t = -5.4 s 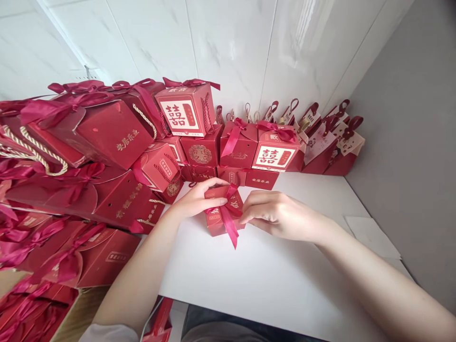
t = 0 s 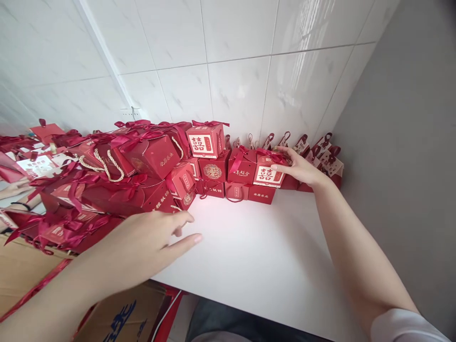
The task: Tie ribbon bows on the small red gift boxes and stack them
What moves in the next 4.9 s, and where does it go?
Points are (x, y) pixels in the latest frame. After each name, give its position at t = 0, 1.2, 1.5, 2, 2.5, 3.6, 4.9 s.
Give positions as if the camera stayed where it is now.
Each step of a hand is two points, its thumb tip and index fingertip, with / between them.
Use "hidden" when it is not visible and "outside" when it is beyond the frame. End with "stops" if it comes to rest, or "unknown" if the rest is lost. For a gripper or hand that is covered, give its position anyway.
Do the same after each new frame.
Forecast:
small red gift box with ribbon bow: (271, 168) (238, 213) (239, 208) (240, 210) (235, 212) stops
right hand: (272, 166)/(275, 148) (261, 203)/(256, 199) (250, 223)/(246, 219) (236, 237)/(235, 239) (243, 239)/(230, 234) (242, 200)/(248, 212) (246, 201)/(252, 212)

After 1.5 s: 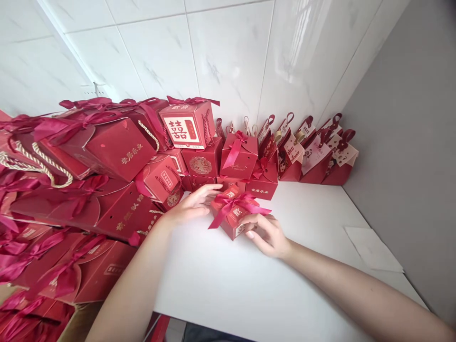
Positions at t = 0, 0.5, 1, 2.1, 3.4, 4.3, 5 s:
small red gift box with ribbon bow: (234, 211) (235, 213) (229, 217) stops
left hand: (214, 211)/(223, 188) (223, 209)/(222, 207) (223, 201)/(214, 208) (222, 203)/(210, 212) (226, 225)/(217, 216) (218, 207)/(202, 216) (226, 209)/(206, 215)
right hand: (248, 232)/(243, 226) (232, 250)/(229, 251) (241, 254)/(223, 251) (238, 206)/(246, 219) (243, 206)/(250, 218) (242, 205)/(260, 216) (242, 202)/(255, 218)

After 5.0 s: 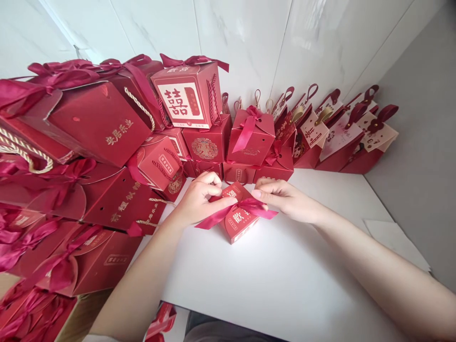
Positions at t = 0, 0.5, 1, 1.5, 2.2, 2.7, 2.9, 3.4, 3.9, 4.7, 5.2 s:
left hand: (232, 199)/(210, 205) (220, 210)/(208, 205) (221, 231)/(212, 235) (217, 228)/(210, 233) (214, 240)/(203, 240) (215, 182)/(216, 181) (228, 193)/(223, 197) (228, 192)/(214, 207) (229, 194)/(210, 205) (229, 196)/(210, 206) (230, 201)/(212, 211)
right hand: (253, 192)/(267, 210) (252, 194)/(256, 208) (253, 196)/(258, 210) (254, 194)/(259, 207) (253, 196)/(255, 195) (270, 214)/(280, 209) (270, 214)/(273, 212) (272, 216)/(284, 229) (281, 224)/(288, 235) (267, 218)/(286, 239) (273, 227)/(295, 243)

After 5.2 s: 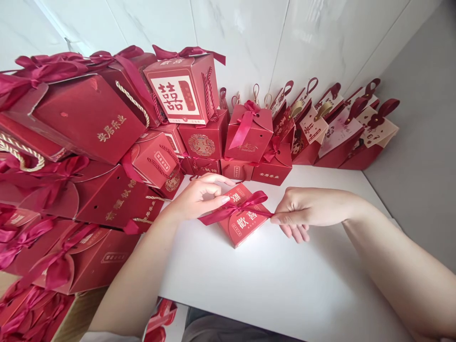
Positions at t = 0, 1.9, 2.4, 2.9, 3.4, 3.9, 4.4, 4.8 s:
small red gift box with ribbon bow: (240, 215) (230, 192) (237, 196) (236, 195) (236, 196) (236, 199) (236, 203) (233, 205)
left hand: (228, 199)/(210, 208) (232, 197)/(230, 174) (206, 188)/(204, 191) (220, 203)/(212, 215) (215, 221)/(213, 223) (218, 223)/(219, 219) unknown
right hand: (271, 225)/(293, 240) (245, 206)/(241, 178) (241, 213)/(254, 163) (242, 216)/(255, 163) (243, 210)/(251, 164) (245, 209)/(248, 168) (249, 205)/(246, 169) (244, 216)/(244, 172)

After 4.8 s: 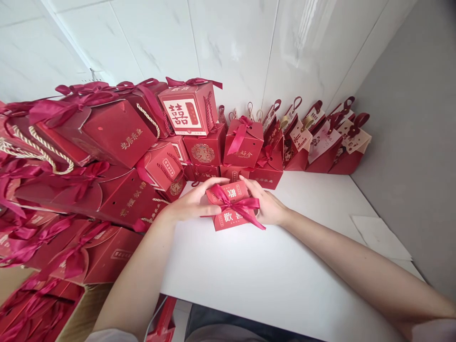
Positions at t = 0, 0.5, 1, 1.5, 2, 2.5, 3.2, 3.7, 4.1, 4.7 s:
left hand: (222, 203)/(229, 180) (230, 195)/(231, 183) (225, 195)/(228, 182) (221, 184)/(227, 182) (221, 195)/(219, 194) (221, 187)/(207, 193) (217, 194)/(223, 182) (222, 192)/(228, 186) (218, 187)/(213, 194) (215, 185)/(222, 180)

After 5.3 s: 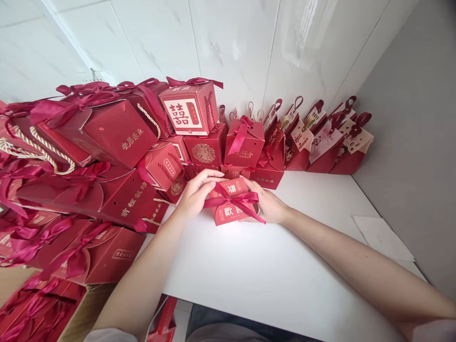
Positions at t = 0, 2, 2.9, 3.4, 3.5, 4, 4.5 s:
small red gift box with ribbon bow: (232, 201) (234, 200) (232, 197) (230, 207) (234, 213) (235, 199) (236, 202)
left hand: (218, 181)/(223, 177) (222, 189)/(227, 180) (219, 195)/(223, 177) (207, 212)/(225, 186) (206, 213)/(226, 187) (216, 207)/(222, 176) (220, 218)/(228, 178)
right hand: (241, 224)/(241, 175) (252, 221)/(260, 190) (246, 200)/(238, 180) (256, 203)/(235, 189) (256, 206)/(232, 200) (240, 201)/(245, 174) (245, 205)/(244, 174)

